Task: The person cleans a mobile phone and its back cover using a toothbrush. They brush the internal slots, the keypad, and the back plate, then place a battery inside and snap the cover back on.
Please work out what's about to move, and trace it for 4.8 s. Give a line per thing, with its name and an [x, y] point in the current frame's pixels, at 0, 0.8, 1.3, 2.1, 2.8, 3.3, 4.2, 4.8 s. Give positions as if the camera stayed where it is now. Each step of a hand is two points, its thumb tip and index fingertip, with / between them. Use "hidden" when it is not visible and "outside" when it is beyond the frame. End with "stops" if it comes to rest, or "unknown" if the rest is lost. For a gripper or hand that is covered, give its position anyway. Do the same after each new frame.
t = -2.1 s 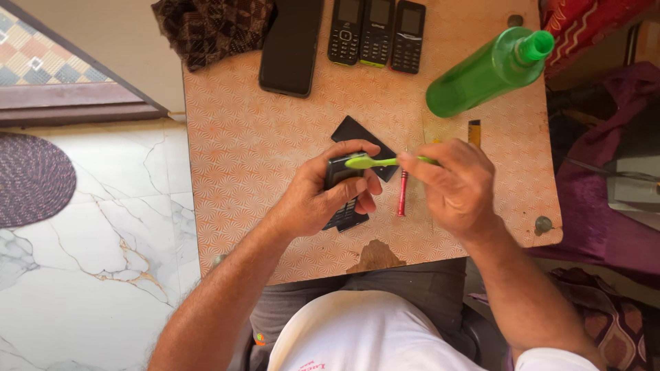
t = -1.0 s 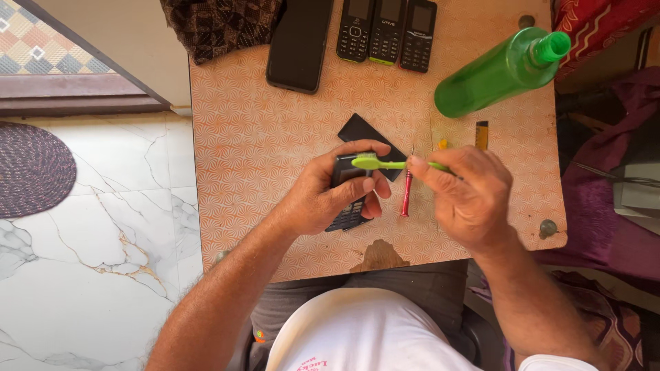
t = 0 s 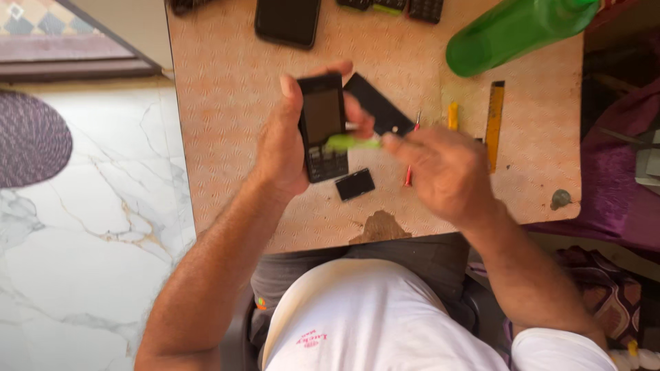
green toothbrush: [375, 143] [364, 157] [445, 114] [424, 120] [395, 122] [372, 142] [406, 109] [398, 130]
black Nokia keypad phone: [324, 128] [321, 122] [308, 124] [327, 138] [298, 120] stops
black phone back cover: [378, 107] [378, 107] [378, 107] [401, 83] [351, 142] [340, 147] [330, 143] [329, 143]
left hand: [279, 82]/[345, 67] [269, 73]/[334, 58] [326, 92]/[312, 88] [319, 105]/[298, 85] [344, 184]/[366, 86] [322, 187]/[369, 91] [322, 135]/[357, 79] [295, 98]/[364, 83]
right hand: [396, 158]/[373, 147] [379, 163]/[365, 155] [458, 137]/[461, 115] [413, 118]/[429, 79] [411, 129]/[399, 107] [405, 147]/[390, 136] [437, 120]/[416, 107] [438, 131]/[418, 124]

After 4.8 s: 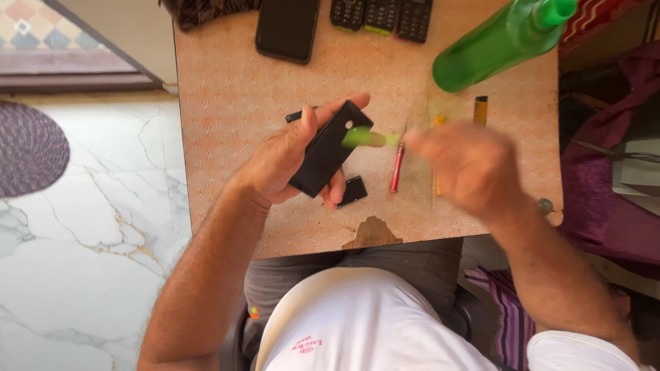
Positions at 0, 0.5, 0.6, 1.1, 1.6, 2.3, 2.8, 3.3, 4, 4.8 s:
green toothbrush: [393, 140] [357, 166] [359, 166] [354, 167] [329, 180] [361, 135] [360, 142] [380, 111] [395, 109] [374, 132]
black Nokia keypad phone: [300, 122] [300, 122] [300, 122] [300, 122] [300, 122] [334, 111] [310, 107] stops
black phone back cover: [331, 148] [324, 130] [318, 125] [312, 120] [308, 123] [329, 141] [334, 142] stops
left hand: [301, 108]/[362, 97] [312, 104]/[350, 87] [297, 102]/[342, 76] [284, 98]/[328, 65] [231, 84]/[332, 67] [275, 90]/[359, 97] [273, 84]/[366, 101] [273, 87]/[360, 97] [282, 92]/[366, 113] [279, 89]/[368, 103]
right hand: [430, 142]/[412, 135] [390, 174]/[372, 161] [384, 180]/[367, 167] [384, 176]/[365, 162] [355, 186]/[337, 173] [389, 137]/[376, 128] [398, 130]/[377, 121] [415, 123]/[398, 109] [416, 127]/[403, 111] [395, 144]/[379, 135]

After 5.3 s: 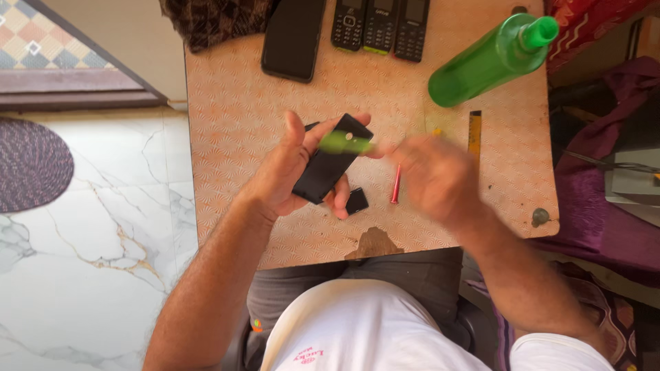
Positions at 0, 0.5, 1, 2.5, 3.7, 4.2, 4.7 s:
green toothbrush: [367, 147] [361, 158] [391, 142] [363, 135] hidden [379, 138] [377, 135]
black Nokia keypad phone: [311, 128] [311, 128] [311, 128] [311, 128] [311, 128] [334, 155] [320, 135]
black phone back cover: [333, 160] [334, 160] [333, 158] [306, 155] [350, 136] [368, 145] [357, 144]
left hand: [283, 110]/[364, 119] [288, 112]/[364, 119] [325, 131]/[354, 111] [277, 103]/[350, 130] [335, 125]/[336, 121] [350, 162]/[303, 107] [322, 151]/[292, 116]
right hand: [396, 159]/[380, 145] [398, 160]/[385, 153] [425, 152]/[405, 138] [380, 155]/[370, 141] [351, 150]/[353, 121] [373, 153]/[379, 125] [363, 154]/[370, 121]

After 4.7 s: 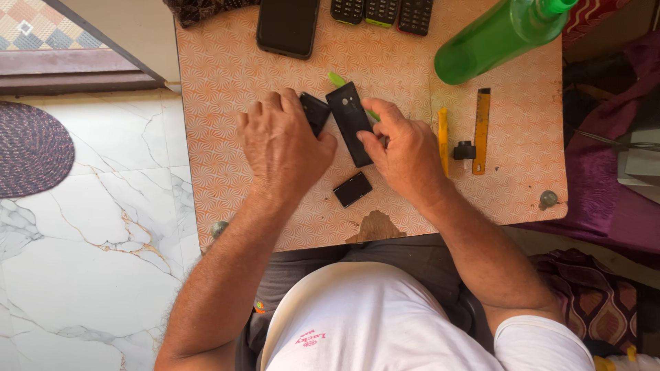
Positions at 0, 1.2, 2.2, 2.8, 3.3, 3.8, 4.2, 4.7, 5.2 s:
green toothbrush: [374, 115] [372, 117] [373, 102] [350, 118] [353, 127] [360, 123] stops
black Nokia keypad phone: [312, 115] [346, 136] [307, 145] [314, 147] [316, 149] stops
black phone back cover: [353, 125] [358, 152] stops
left hand: [318, 133]/[285, 96] [360, 161]/[336, 102] [312, 149]/[327, 107] [323, 144]/[334, 105] [326, 148]/[341, 114] [330, 149]/[346, 117] [328, 152]/[346, 120] [326, 152]/[344, 120] [329, 146]/[345, 118]
right hand: [360, 135]/[367, 100] [337, 174]/[346, 136] [378, 112]/[382, 101] [381, 127]/[354, 112] [383, 126]/[355, 118] [401, 128]/[369, 120] [395, 131]/[367, 118] [385, 129]/[361, 121] [388, 132]/[366, 119]

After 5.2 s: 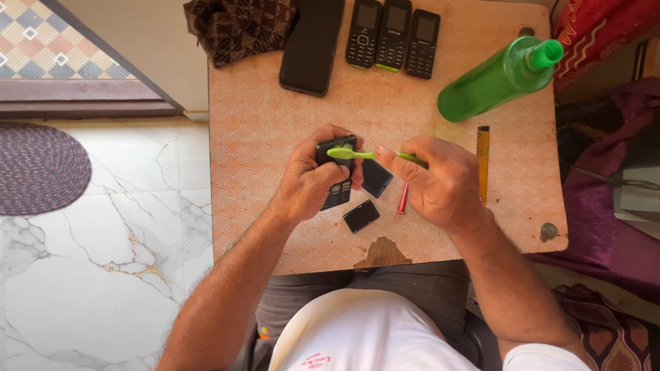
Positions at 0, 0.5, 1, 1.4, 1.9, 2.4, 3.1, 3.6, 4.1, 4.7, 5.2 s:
green toothbrush: [373, 156] [383, 157] [367, 157] [382, 168] [390, 200] [430, 195] [431, 152] [428, 165] [421, 165] [418, 171] [433, 170]
black Nokia keypad phone: [336, 174] [336, 176] [335, 174] [333, 145] [366, 191] [354, 195] [351, 200] [353, 206] [353, 212] [354, 215] [330, 151]
left hand: [343, 171]/[358, 146] [342, 175]/[358, 148] [341, 172]/[356, 146] [323, 130]/[333, 116] [378, 208]/[380, 190] [375, 204]/[385, 180] [353, 211]/[375, 190] [355, 218]/[378, 198] [359, 226]/[384, 207] [361, 218]/[378, 210] [272, 138]/[326, 106]
right hand: [398, 160]/[379, 148] [410, 159]/[388, 149] [395, 157]/[377, 148] [354, 181]/[362, 162] [367, 205]/[370, 177] [377, 208]/[381, 196] [398, 185]/[394, 170] [399, 199]/[399, 181] [393, 198]/[383, 178] [395, 197]/[379, 173] [373, 186]/[386, 169]

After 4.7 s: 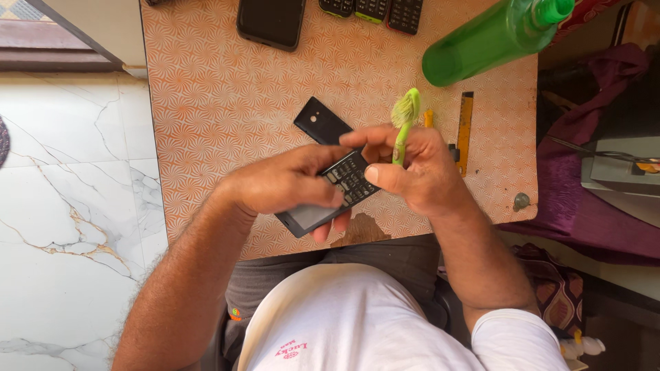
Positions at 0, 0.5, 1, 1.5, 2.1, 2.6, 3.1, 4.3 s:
green toothbrush: [399, 144] [415, 143] [379, 180] [377, 186] [388, 166] [397, 186] [389, 200] [386, 209]
black Nokia keypad phone: [329, 194] [300, 121] [281, 129] [283, 129] [294, 127] [299, 128] [293, 130] [317, 130]
left hand: [338, 198]/[355, 188] [228, 106]/[294, 65] [201, 88]/[299, 89] [201, 87]/[305, 90] [220, 85]/[316, 84] [234, 83]/[319, 90] [278, 137]/[300, 103] [303, 119]/[301, 53]
right hand: [373, 173]/[355, 147] [349, 162]/[363, 142] [311, 194]/[331, 160] [311, 194]/[331, 164] [330, 190]/[339, 165] [328, 194]/[344, 169] [317, 195]/[327, 169] [321, 196]/[349, 160]

